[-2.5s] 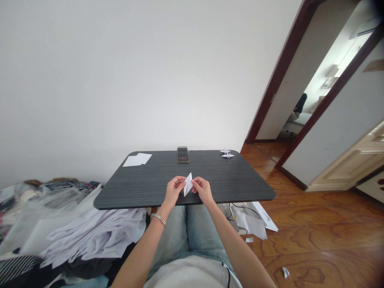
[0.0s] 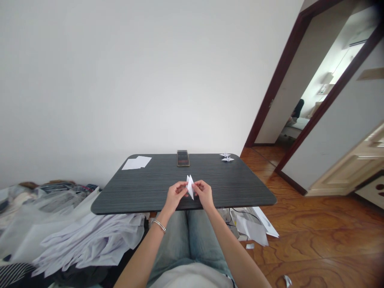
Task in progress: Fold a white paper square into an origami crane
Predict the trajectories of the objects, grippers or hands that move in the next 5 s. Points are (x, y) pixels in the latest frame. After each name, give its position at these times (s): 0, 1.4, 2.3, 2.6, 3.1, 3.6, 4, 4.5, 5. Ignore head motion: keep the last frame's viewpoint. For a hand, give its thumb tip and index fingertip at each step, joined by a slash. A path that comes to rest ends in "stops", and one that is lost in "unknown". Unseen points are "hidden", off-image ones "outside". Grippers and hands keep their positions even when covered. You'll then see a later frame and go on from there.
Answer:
folded white origami paper: (190, 187) (189, 184) (189, 186) (188, 186) (188, 186) (188, 188) (189, 189) (188, 192) (191, 196)
left hand: (189, 188)/(189, 184) (187, 187)/(188, 186) (188, 187)/(189, 186) (188, 187)/(188, 187) (188, 187)/(188, 187) (188, 188)/(186, 185) (189, 189)/(187, 181) (189, 187)/(188, 192) (192, 191)/(190, 195)

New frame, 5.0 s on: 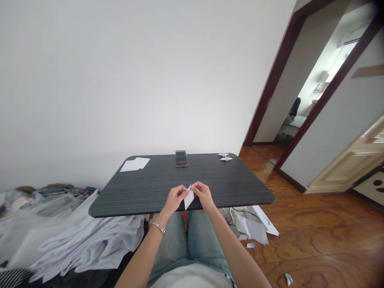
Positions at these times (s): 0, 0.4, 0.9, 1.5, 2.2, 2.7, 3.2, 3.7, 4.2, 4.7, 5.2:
folded white origami paper: (189, 197) (189, 198) (189, 198) (189, 198) (187, 191) (187, 188) (184, 186) (186, 189) stops
left hand: (190, 191)/(188, 196) (191, 192)/(189, 197) (192, 192)/(190, 197) (192, 193)/(190, 198) (188, 189)/(187, 189) (188, 189)/(186, 184) (187, 187)/(186, 186) (186, 188)/(183, 191) (187, 189)/(185, 183) (189, 190)/(186, 194) (186, 187)/(185, 192)
right hand: (191, 186)/(192, 190) (192, 186)/(194, 190) (192, 186)/(192, 189) (194, 183)/(193, 188) (189, 188)/(190, 186) (190, 188)/(193, 185) (188, 190)/(190, 190) (192, 186)/(192, 186) (193, 186)/(192, 184) (191, 186)/(193, 184) (195, 183)/(195, 180)

